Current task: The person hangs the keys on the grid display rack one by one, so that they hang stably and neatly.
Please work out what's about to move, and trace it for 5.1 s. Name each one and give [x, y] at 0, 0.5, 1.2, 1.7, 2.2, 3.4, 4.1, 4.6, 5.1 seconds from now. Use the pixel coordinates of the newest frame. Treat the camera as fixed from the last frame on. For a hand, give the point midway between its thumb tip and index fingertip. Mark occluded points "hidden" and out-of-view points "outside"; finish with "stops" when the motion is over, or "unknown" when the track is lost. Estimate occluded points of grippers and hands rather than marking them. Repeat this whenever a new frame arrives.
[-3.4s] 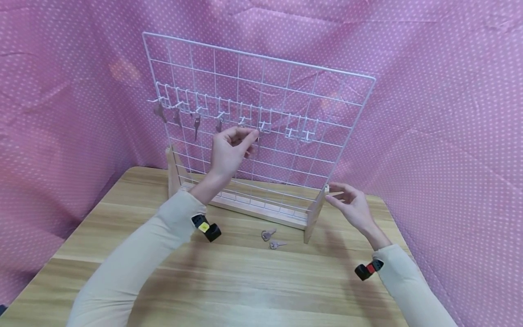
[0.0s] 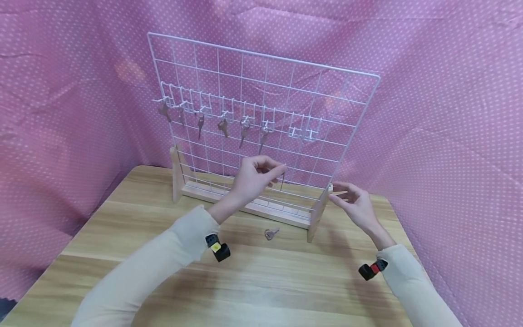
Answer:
small metal key: [283, 180] [287, 152] [287, 150] [290, 145] stops
small metal key: [270, 233] [270, 233] [270, 233] [270, 233] [270, 233] [273, 233] [273, 223] [288, 206] [299, 173]
left hand: [281, 169] [284, 141] [283, 142] [269, 187] [262, 221] [266, 233] [272, 218] [284, 195] [297, 159]

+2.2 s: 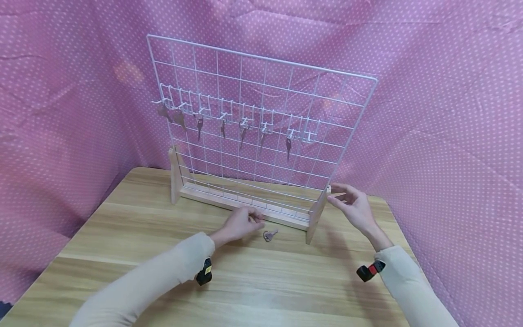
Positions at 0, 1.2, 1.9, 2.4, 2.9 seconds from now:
small metal key: [270, 235] [272, 235] [272, 225] [287, 208] [298, 174]
left hand: [260, 222] [265, 234] [270, 219] [283, 196] [295, 161]

